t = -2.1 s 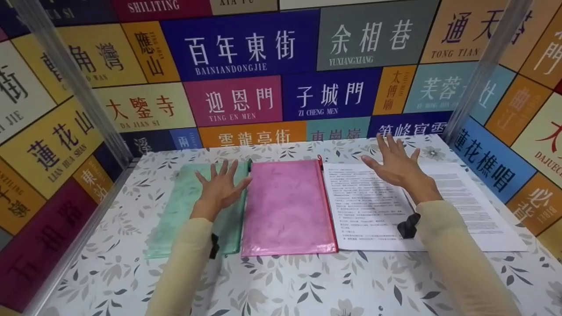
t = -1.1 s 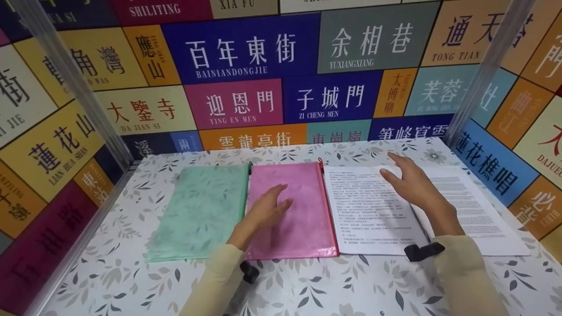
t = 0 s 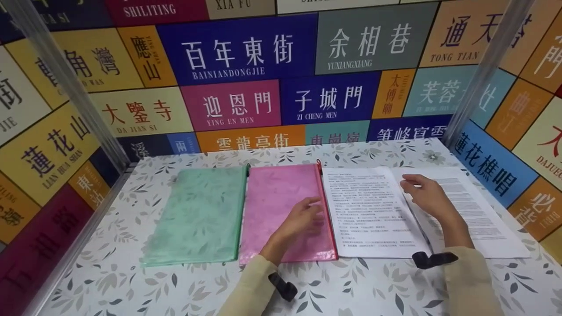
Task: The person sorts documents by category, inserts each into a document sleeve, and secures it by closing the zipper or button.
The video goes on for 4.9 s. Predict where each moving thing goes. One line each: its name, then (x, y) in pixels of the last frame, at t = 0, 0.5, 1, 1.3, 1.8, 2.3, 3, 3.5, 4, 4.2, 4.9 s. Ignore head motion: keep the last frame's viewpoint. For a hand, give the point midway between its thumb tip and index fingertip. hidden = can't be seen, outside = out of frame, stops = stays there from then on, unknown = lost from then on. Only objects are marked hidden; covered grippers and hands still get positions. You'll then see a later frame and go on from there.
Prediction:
stack of printed white sheets: (371, 212) (371, 212) (371, 212) (371, 212) (371, 212) (371, 212) (371, 210) (373, 208) (376, 195) (374, 193) (374, 180)
left hand: (327, 198) (333, 201) (334, 205) (336, 207) (335, 208) (336, 208) (335, 209) (335, 208) (332, 204) (333, 204) (331, 195)
right hand: (406, 173) (409, 185) (409, 193) (410, 195) (412, 195) (414, 196) (411, 198) (410, 196) (415, 185) (415, 181) (417, 171)

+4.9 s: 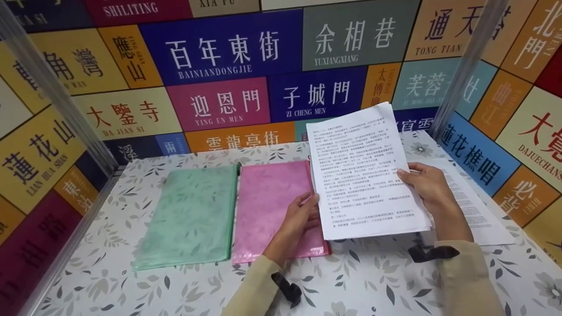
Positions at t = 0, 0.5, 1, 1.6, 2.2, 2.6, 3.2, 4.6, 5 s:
stack of printed white sheets: (363, 174) (356, 174) (350, 175) (343, 170) (345, 183) (342, 188) (335, 184) (345, 190) (356, 177)
left hand: (321, 191) (323, 190) (328, 194) (322, 187) (322, 190) (323, 194) (318, 189) (310, 189) (306, 189)
right hand: (404, 163) (397, 163) (389, 164) (383, 163) (384, 165) (379, 168) (372, 169) (379, 177) (392, 170)

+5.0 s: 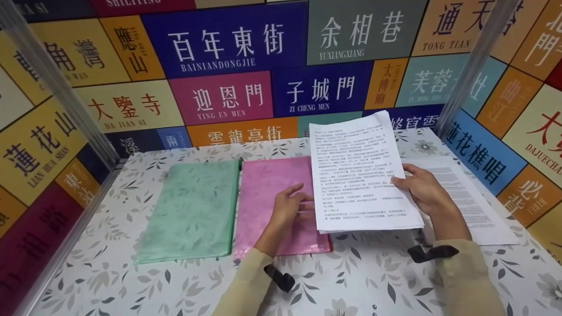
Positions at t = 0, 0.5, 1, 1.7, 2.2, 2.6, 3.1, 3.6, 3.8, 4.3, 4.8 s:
stack of printed white sheets: (360, 174) (371, 170) (374, 170) (375, 170) (375, 171) (376, 171) (375, 171) (368, 165) (360, 165) (352, 175) (364, 178)
left hand: (308, 186) (318, 191) (324, 195) (325, 196) (319, 198) (317, 198) (322, 193) (314, 187) (313, 186) (307, 182) (308, 180)
right hand: (397, 168) (409, 164) (412, 166) (412, 166) (411, 167) (413, 167) (412, 167) (405, 165) (396, 167) (388, 174) (399, 173)

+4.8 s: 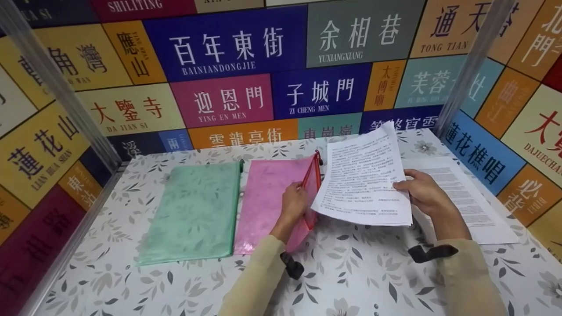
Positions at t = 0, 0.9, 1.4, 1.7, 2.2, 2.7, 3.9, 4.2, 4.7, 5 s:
left hand: (308, 181) (310, 181) (310, 180) (310, 180) (311, 181) (311, 182) (316, 195) (317, 197) (319, 193) (325, 203)
right hand: (398, 174) (399, 175) (399, 179) (399, 180) (395, 179) (394, 178) (394, 171) (395, 169) (390, 167) (387, 166)

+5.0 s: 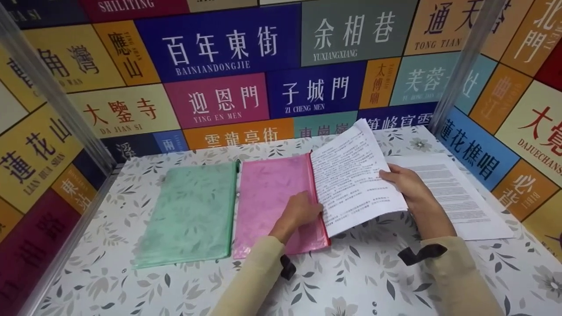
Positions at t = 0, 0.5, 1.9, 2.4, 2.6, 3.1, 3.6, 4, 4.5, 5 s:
stack of printed white sheets: (353, 183) (348, 187) (335, 183) (330, 182) (327, 182) (322, 185) (314, 191) (308, 190) (301, 192) (294, 193)
left hand: (322, 201) (322, 200) (310, 189) (311, 188) (311, 187) (312, 187) (311, 190) (313, 188) (313, 186) (314, 183)
right hand: (384, 164) (375, 171) (360, 172) (357, 168) (354, 168) (347, 173) (347, 174) (343, 176) (336, 179) (329, 179)

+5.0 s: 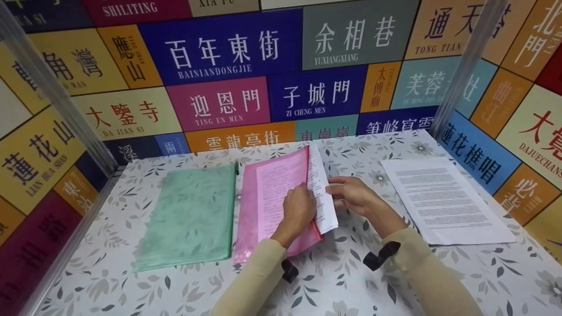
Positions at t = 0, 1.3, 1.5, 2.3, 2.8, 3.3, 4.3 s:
stack of printed white sheets: (295, 196) (278, 203) stops
right hand: (330, 182) (314, 189) (315, 193) (322, 163) (320, 143) (317, 136) (312, 137)

